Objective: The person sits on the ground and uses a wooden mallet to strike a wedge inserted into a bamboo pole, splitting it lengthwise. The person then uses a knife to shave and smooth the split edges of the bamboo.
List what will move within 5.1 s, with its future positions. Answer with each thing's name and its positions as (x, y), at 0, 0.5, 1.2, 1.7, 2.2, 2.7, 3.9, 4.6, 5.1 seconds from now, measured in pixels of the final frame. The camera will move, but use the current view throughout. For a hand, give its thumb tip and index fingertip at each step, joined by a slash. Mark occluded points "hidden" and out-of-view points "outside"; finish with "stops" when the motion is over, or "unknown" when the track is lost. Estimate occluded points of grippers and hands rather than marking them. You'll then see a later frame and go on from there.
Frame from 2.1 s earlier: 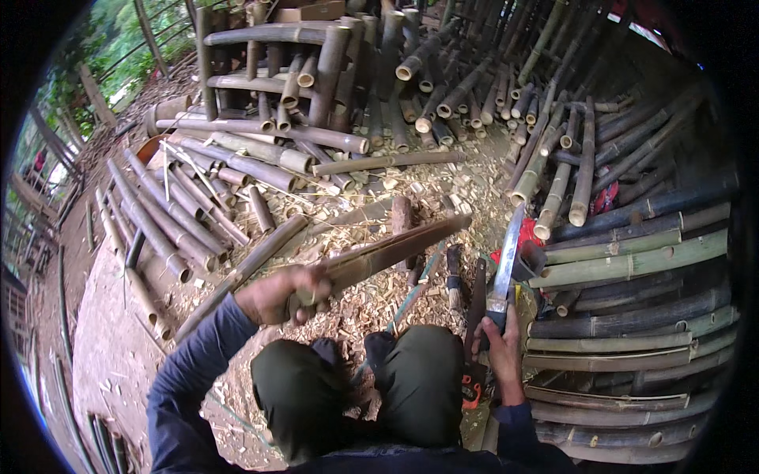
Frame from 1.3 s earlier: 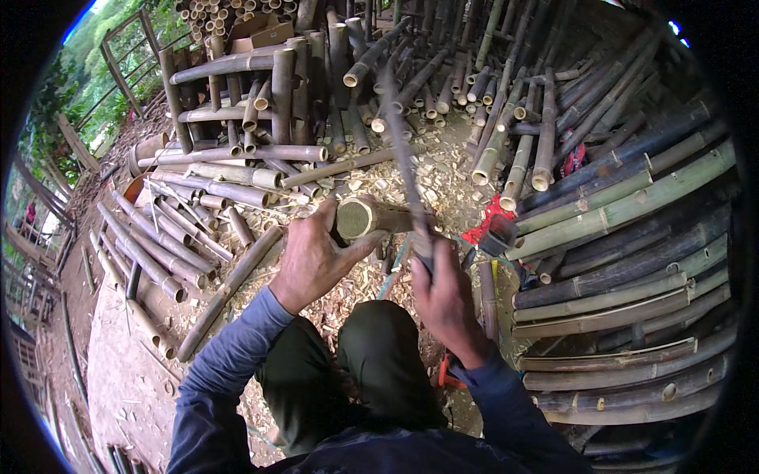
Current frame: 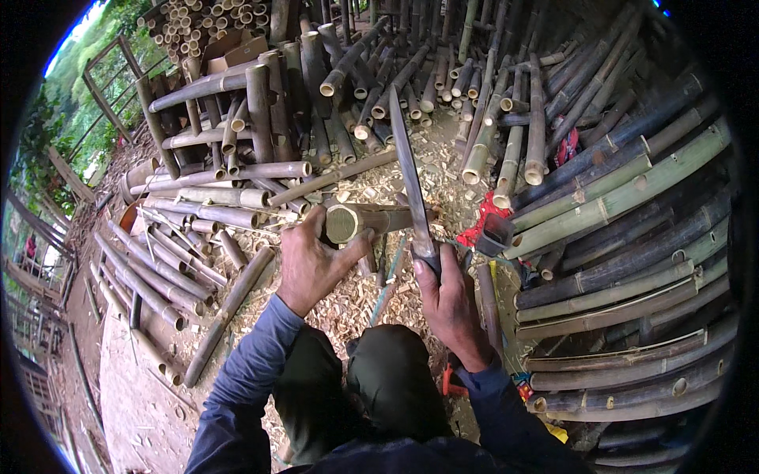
split bamboo section: (370, 220) (377, 220) (363, 230) (366, 235) (341, 257) (372, 276) (504, 272) (470, 263) (470, 263)
long machete knife: (412, 184) (419, 154) (411, 239) (396, 252) (480, 288) hidden hidden hidden hidden
grey-brown bamboo pole: (226, 314) (226, 314) (226, 314) (226, 314) (226, 314) (226, 314) (226, 314) (241, 298) (302, 283)
left hand: (367, 234)/(345, 223) (378, 234)/(350, 224) (332, 255)/(310, 236) (350, 259)/(327, 246) (271, 303)/(266, 291) (320, 350)/(308, 331) (252, 326)/(235, 311) (229, 315)/(226, 298) (287, 310)/(275, 285)
right hand: (422, 268)/(434, 256) (416, 262)/(430, 254) (421, 291)/(425, 280) (397, 275)/(403, 261) (467, 316)/(486, 305) (468, 352)/(489, 349) (500, 343)/(517, 325) (337, 267)/(338, 230) (315, 322)/(318, 308)

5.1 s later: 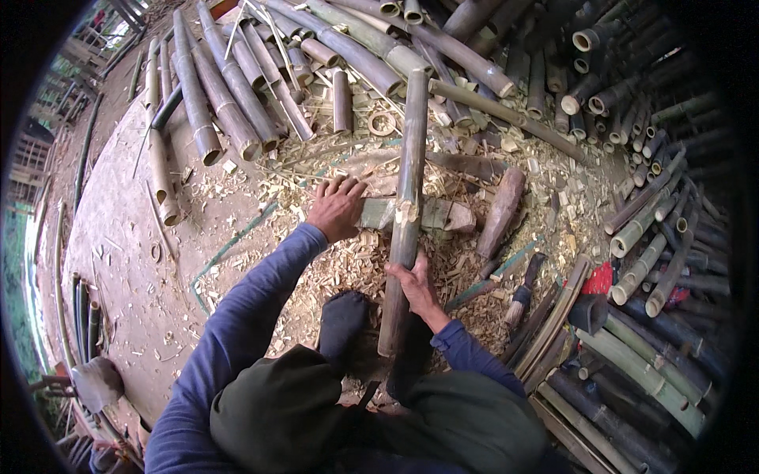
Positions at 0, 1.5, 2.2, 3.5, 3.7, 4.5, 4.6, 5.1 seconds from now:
wooden club mallet: (500, 213) (500, 213) (500, 213) (501, 225) (498, 269) (480, 299) stops
wooden-handled chisel: hidden (439, 278) (325, 219) (324, 220) (319, 221) (349, 175) (375, 165) (318, 184)
left hand: (357, 221)/(364, 182) (429, 257)/(447, 219) (347, 227)/(352, 198) (346, 233)/(351, 198) (342, 233)/(345, 199) (360, 153)/(372, 154) (388, 143)/(399, 146) (319, 150)/(331, 157)
right hand: (387, 264)/(397, 245) (441, 287)/(442, 284) (384, 274)/(410, 252) (506, 219)/(504, 218) (485, 277)/(513, 267) (470, 313)/(506, 288) (462, 292)/(480, 274) (381, 279)/(404, 267)

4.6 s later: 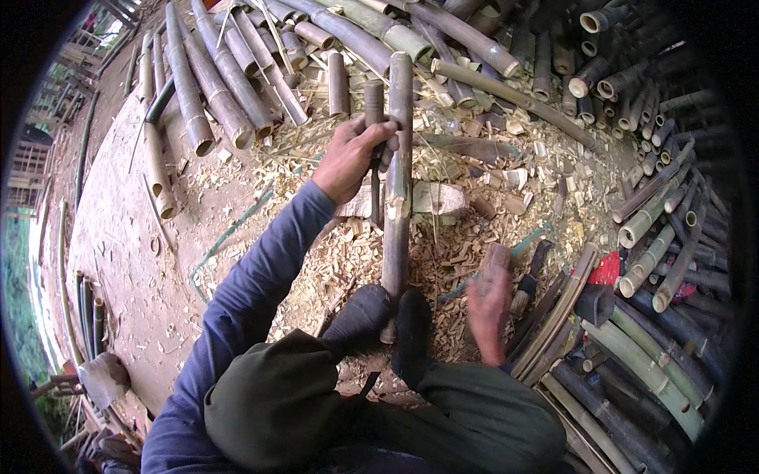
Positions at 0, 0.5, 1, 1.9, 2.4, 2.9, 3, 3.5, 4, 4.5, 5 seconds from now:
wooden club mallet: (490, 290) (489, 287) (489, 287) (498, 284) (537, 219) (578, 158) (654, 97) hidden hidden hidden hidden
wooden-handled chisel: (375, 148) (316, 168) (371, 137) (429, 119) (432, 134) (412, 143) (411, 139) (420, 137) (419, 136) stops
left hand: (388, 125)/(400, 128) (316, 134)/(329, 140) (376, 98)/(387, 105) (477, 119)/(464, 111) (477, 132)/(464, 141) (449, 135)/(443, 137) (445, 126)/(439, 132) (459, 127)/(445, 138) (455, 126)/(447, 139) (443, 124)/(439, 136) (446, 127)/(438, 139)
right hand: (466, 282)/(484, 264) (382, 266)/(406, 254) (430, 230)/(441, 237) (490, 306)/(502, 299) (528, 262)/(532, 245) (578, 226)/(592, 199) (636, 162)/(630, 129) outside unknown

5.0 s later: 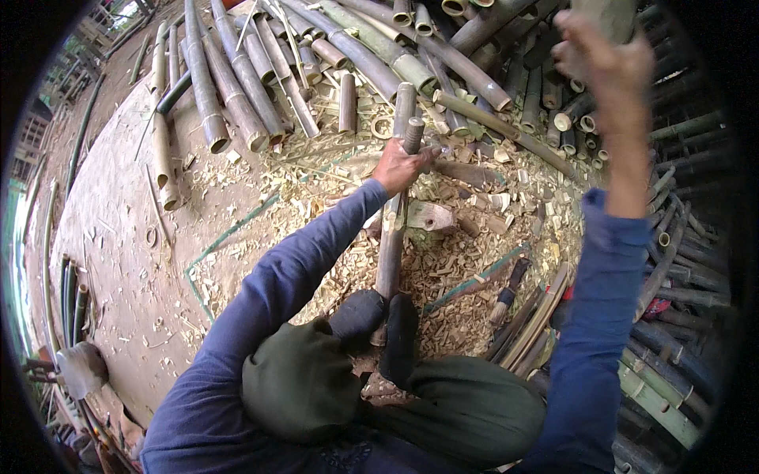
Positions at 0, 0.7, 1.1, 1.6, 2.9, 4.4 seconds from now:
wooden club mallet: (599, 26) (430, 105) (605, 159) (559, 208) (652, 191) (484, 143)
wooden-handled chisel: (409, 156) (401, 151) (434, 184) (442, 166) (442, 179) (434, 174)
left hand: (438, 151)/(430, 161) (428, 147)/(425, 146) (458, 190)/(460, 182) (474, 164)/(468, 170) (453, 197)/(466, 196) (443, 194)/(452, 191)
right hand: (554, 27)/(560, 10) (467, 156)/(467, 103) (576, 204)/(572, 183) (548, 232)/(534, 223) (636, 192)/(639, 178) (502, 182)/(517, 155)

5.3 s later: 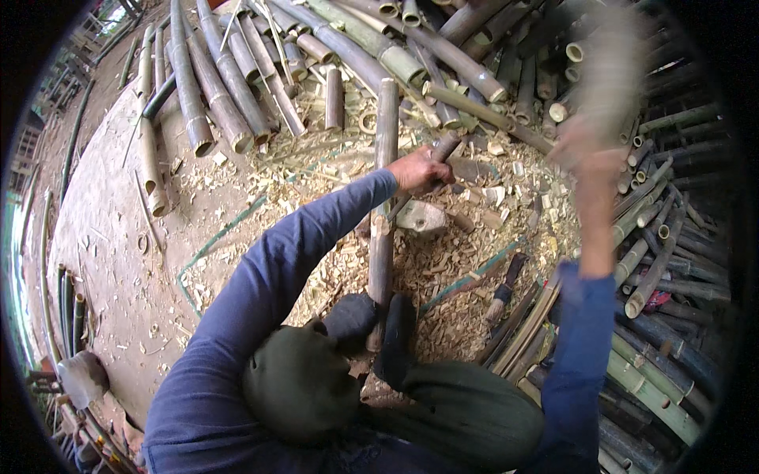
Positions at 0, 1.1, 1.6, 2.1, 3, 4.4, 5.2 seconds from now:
wooden club mallet: (605, 83) (532, 191) (525, 191) (470, 179) (540, 193) (516, 200) outside
wooden-handled chisel: (427, 169) (435, 230) (430, 229) (421, 233) (430, 244) (343, 178) (382, 178)
left hand: (437, 187)/(448, 186) (458, 236)/(460, 236) (454, 241)/(449, 245) (441, 246)/(441, 248) (450, 245)/(454, 240) (351, 139)/(355, 159) (409, 155)/(401, 172)
right hand: (572, 122)/(573, 113) (517, 227)/(510, 219) (511, 229)/(503, 221) (489, 227)/(500, 201) (525, 241)/(533, 218) (505, 248)/(513, 221) (468, 40)/outside

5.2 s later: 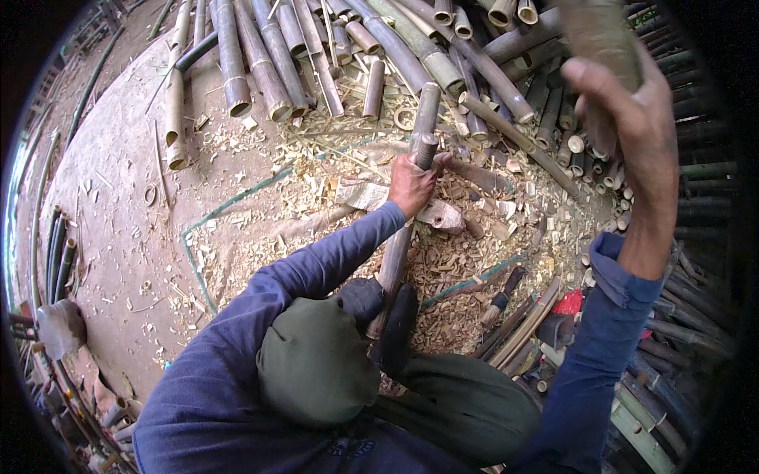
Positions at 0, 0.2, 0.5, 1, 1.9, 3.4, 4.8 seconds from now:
wooden club mallet: (599, 47) (457, 131) (616, 67) (571, 142) (555, 198) (572, 190) (448, 229)
wooden-handled chisel: (419, 172) (429, 175) (426, 171) (448, 193) (443, 219) (432, 246) (420, 267)
left hand: (449, 156)/(437, 170) (455, 171)/(445, 174) (453, 160)/(442, 168) (475, 207)/(471, 207) (480, 226)/(450, 232) (461, 260)/(452, 259) (451, 270)/(430, 273)
right hand: (554, 79)/(567, 46) (497, 188)/(500, 150) (579, 96)/(592, 79) (553, 210)/(566, 174) (532, 259)/(539, 227) (549, 247)/(550, 227) (477, 285)/(479, 244)

